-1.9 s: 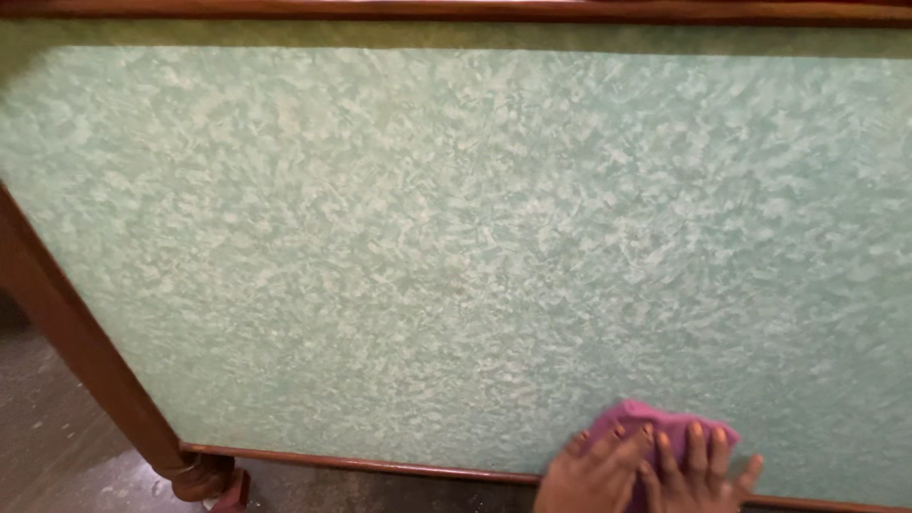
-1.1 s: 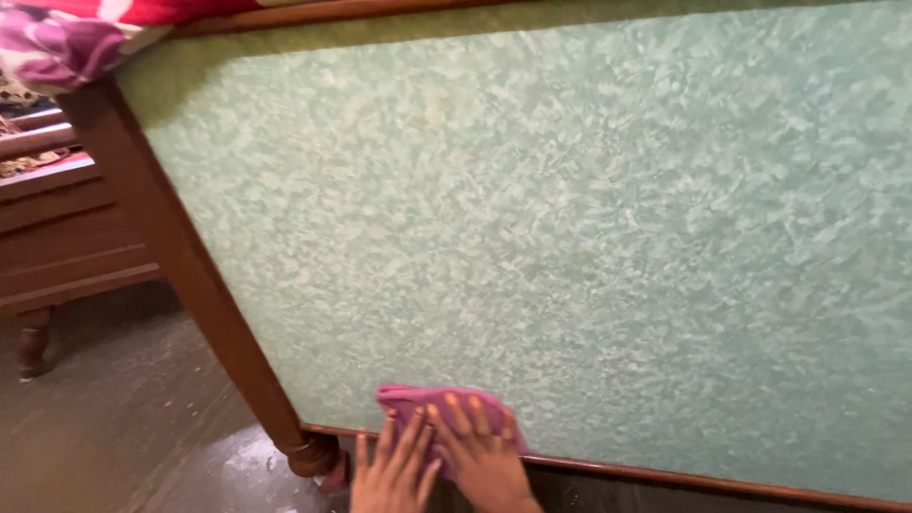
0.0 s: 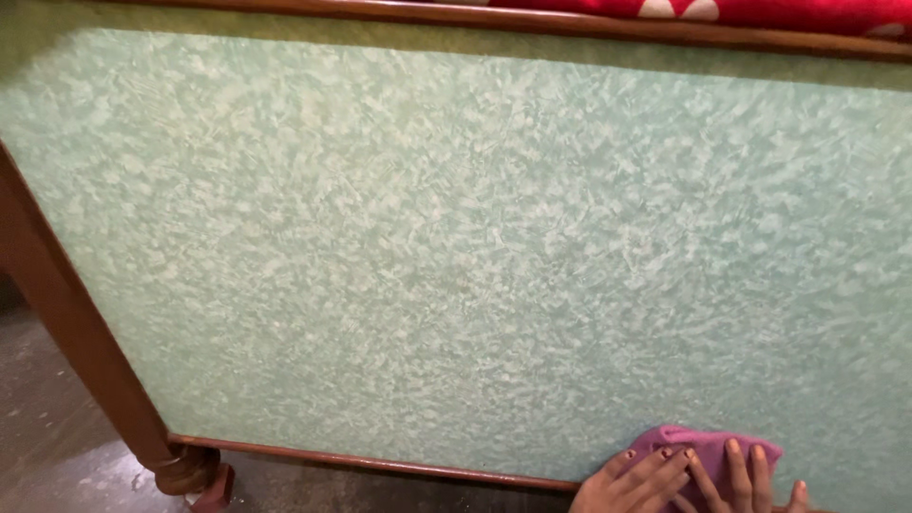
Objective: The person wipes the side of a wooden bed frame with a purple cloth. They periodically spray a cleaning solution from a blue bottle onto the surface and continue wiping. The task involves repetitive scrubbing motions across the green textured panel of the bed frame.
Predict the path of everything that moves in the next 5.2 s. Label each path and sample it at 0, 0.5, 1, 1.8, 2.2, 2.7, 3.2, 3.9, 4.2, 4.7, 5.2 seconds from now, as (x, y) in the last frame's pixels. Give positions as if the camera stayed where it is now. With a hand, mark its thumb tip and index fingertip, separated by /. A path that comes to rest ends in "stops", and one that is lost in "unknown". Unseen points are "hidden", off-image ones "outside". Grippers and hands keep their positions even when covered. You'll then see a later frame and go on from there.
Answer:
purple cloth: (698, 470) (492, 417) (303, 348) (672, 242) (457, 201) (314, 317) (539, 293) (511, 270) (381, 371) (478, 371) (588, 352)
left hand: (666, 493)/(686, 462) (461, 439)/(470, 398) (295, 374)/(277, 326) (655, 276)/(668, 212) (425, 247)/(420, 189) (315, 351)/(284, 305) (522, 334)/(525, 265) (470, 297)/(462, 251) (361, 393)/(338, 358) (454, 392)/(443, 341) (565, 369)/(572, 325)
right hand: (667, 481)/(692, 444) (462, 436)/(485, 391) (304, 365)/(276, 316) (646, 268)/(709, 237) (424, 242)/(457, 190) (328, 366)/(318, 314) (561, 337)/(575, 268) (483, 295)/(490, 249) (361, 401)/(354, 364) (479, 405)/(475, 355) (570, 379)/(584, 333)

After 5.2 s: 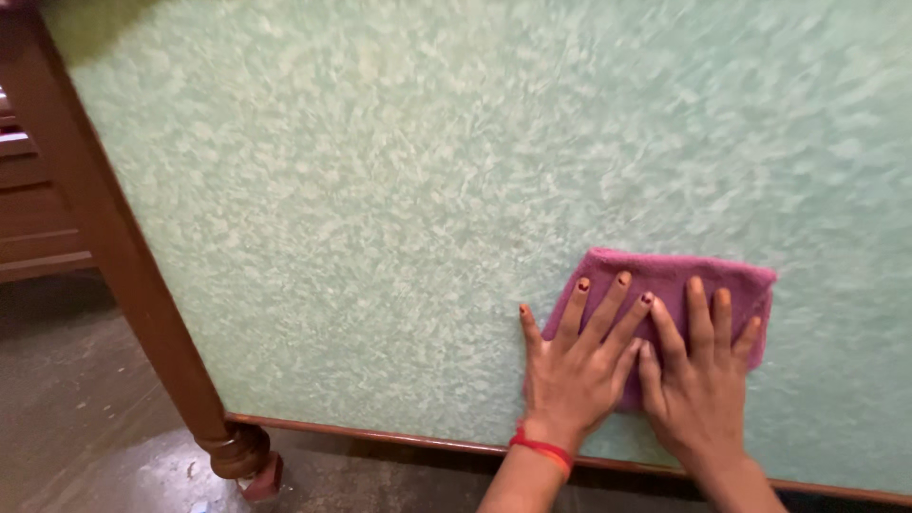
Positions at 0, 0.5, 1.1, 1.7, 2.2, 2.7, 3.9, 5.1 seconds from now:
purple cloth: (661, 322) (456, 428) (602, 333) (549, 326) (477, 426) (602, 243) (550, 322) (520, 357)
left hand: (637, 341)/(644, 294) (446, 446)/(434, 412) (584, 341)/(592, 292) (529, 335)/(526, 293) (465, 441)/(453, 405) (580, 253)/(579, 191) (535, 327)/(529, 279) (504, 360)/(502, 318)
right hand: (642, 352)/(657, 302) (457, 452)/(446, 415) (603, 364)/(610, 301) (530, 343)/(537, 298) (480, 454)/(469, 412) (589, 270)/(602, 198) (544, 340)/(547, 287) (513, 378)/(514, 326)

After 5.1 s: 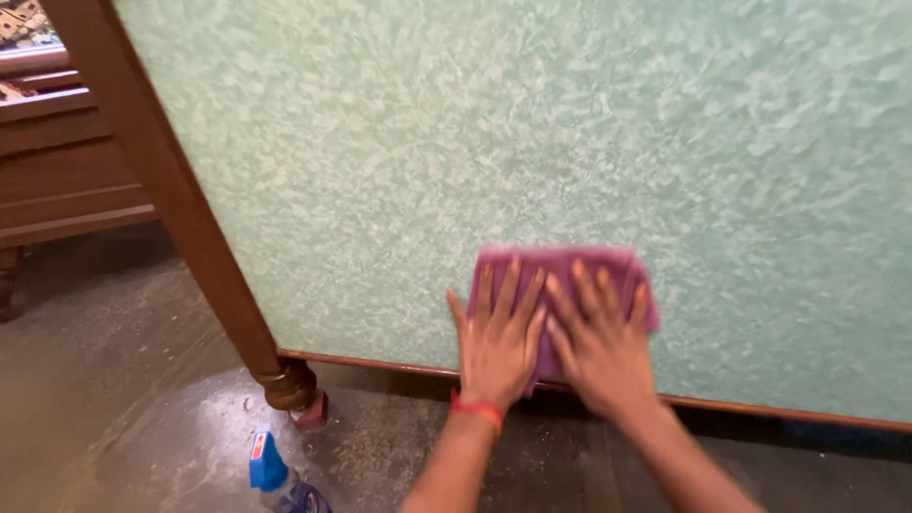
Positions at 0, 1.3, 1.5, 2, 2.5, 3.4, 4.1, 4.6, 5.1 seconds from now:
purple cloth: (559, 311) (548, 360) (539, 256) (402, 170) (406, 307) (441, 292) (534, 362) (677, 383) (404, 357)
left hand: (542, 314)/(539, 272) (539, 371)/(533, 332) (530, 261)/(520, 212) (381, 196)/(349, 135) (409, 313)/(385, 270) (426, 296)/(409, 256) (515, 369)/(515, 330) (660, 381)/(691, 345) (388, 372)/(375, 329)
right hand: (551, 331)/(552, 280) (543, 388)/(558, 339) (539, 275)/(549, 217) (388, 204)/(378, 132) (461, 345)/(434, 302) (431, 319)/(422, 256) (530, 384)/(531, 330) (670, 403)/(709, 355) (400, 374)/(380, 325)

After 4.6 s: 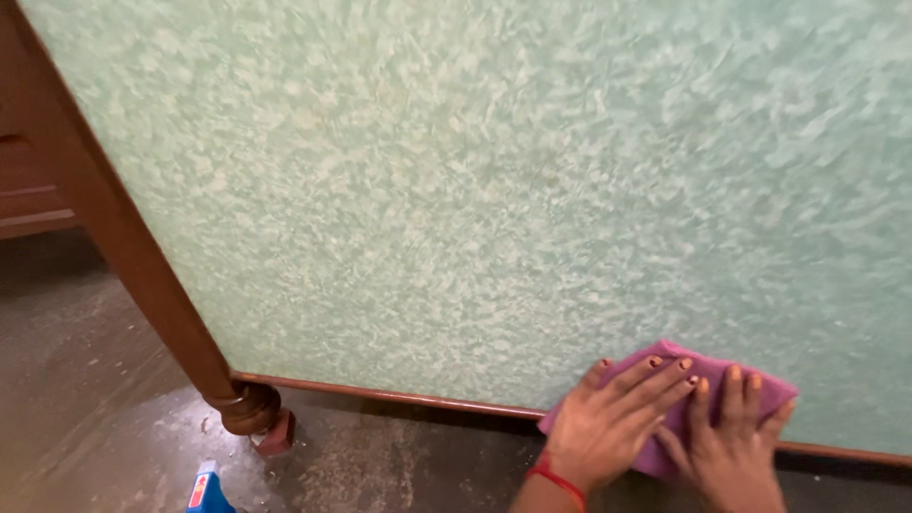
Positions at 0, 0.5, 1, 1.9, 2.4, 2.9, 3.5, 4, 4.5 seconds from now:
purple cloth: (670, 410) (371, 382) (446, 388) (685, 54) (338, 209) (628, 191) (624, 73) (240, 222) (477, 339)
left hand: (653, 411)/(689, 374) (353, 399)/(338, 350) (426, 400)/(414, 352) (572, 93)/outside (298, 268)/(260, 203) (604, 214)/(550, 119) (590, 132)/(570, 4) (238, 267)/(167, 219) (468, 345)/(429, 292)
right hand: (660, 428)/(704, 380) (367, 401)/(343, 347) (470, 392)/(424, 352) (579, 121)/outside (325, 275)/(282, 189) (649, 270)/(663, 175) (583, 153)/(640, 51) (240, 271)/(193, 202) (508, 386)/(483, 329)

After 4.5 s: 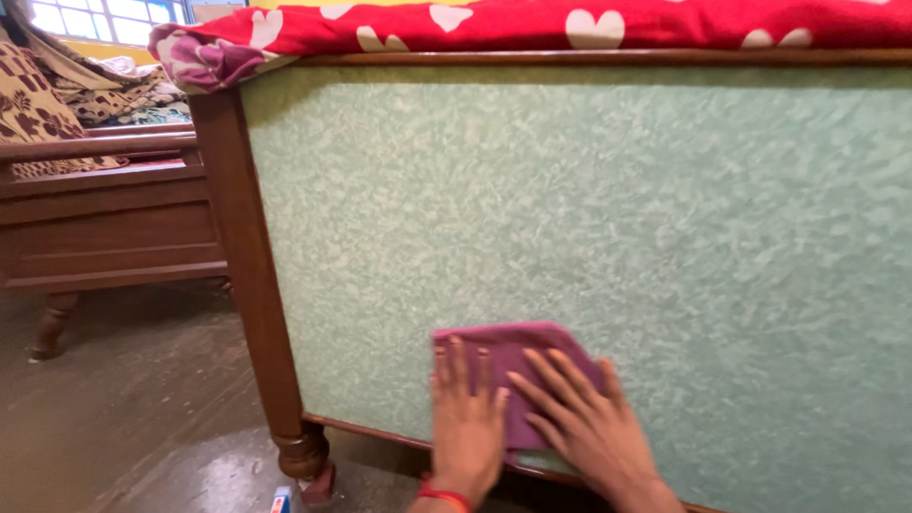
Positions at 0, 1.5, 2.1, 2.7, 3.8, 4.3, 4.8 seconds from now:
purple cloth: (513, 382) (373, 414) (618, 374) (610, 359) (570, 245) (520, 396) (507, 438)
left hand: (505, 389)/(480, 345) (383, 433)/(349, 395) (610, 382)/(621, 336) (589, 369)/(585, 328) (564, 241)/(549, 188) (509, 401)/(498, 366) (500, 445)/(482, 405)
right hand: (534, 420)/(518, 371) (390, 445)/(370, 402) (650, 426)/(640, 374) (596, 363)/(605, 327) (568, 253)/(571, 203) (515, 408)/(516, 377) (515, 466)/(505, 422)

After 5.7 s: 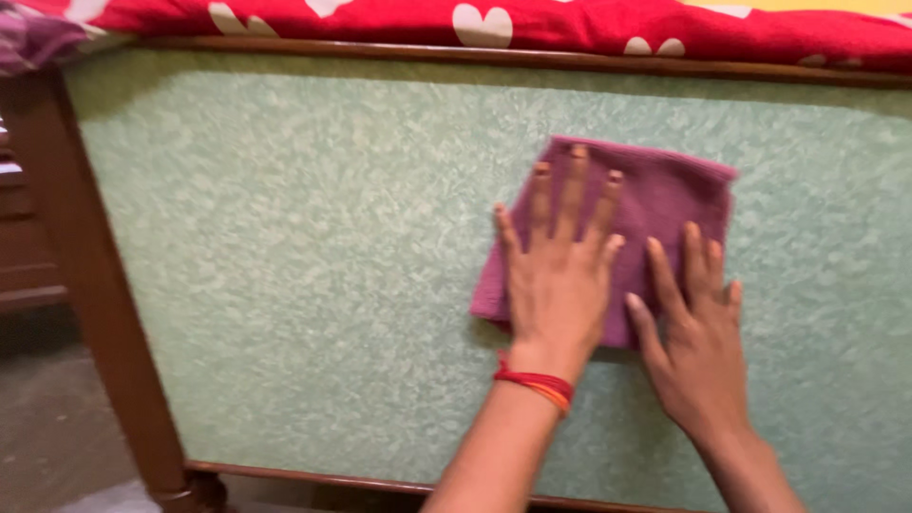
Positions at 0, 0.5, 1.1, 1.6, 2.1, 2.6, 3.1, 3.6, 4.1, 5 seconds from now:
purple cloth: (613, 242) (640, 248) (344, 217) (662, 199) (703, 255) (351, 284) (448, 305) (643, 350) (419, 373) (597, 448)
left hand: (618, 242)/(613, 175) (619, 280)/(622, 208) (361, 279)/(324, 230) (656, 258)/(666, 192) (680, 303)/(706, 243) (356, 333)/(327, 277) (453, 347)/(439, 287) (627, 393)/(648, 334) (397, 427)/(390, 365) (374, 456)/(398, 407)
right hand: (630, 304)/(654, 240) (631, 293)/(665, 232) (367, 278)/(359, 216) (668, 301)/(703, 233) (706, 312)/(757, 255) (359, 317)/(359, 254) (468, 345)/(475, 281) (633, 408)/(667, 336) (392, 419)/(402, 357) (600, 481)/(561, 442)

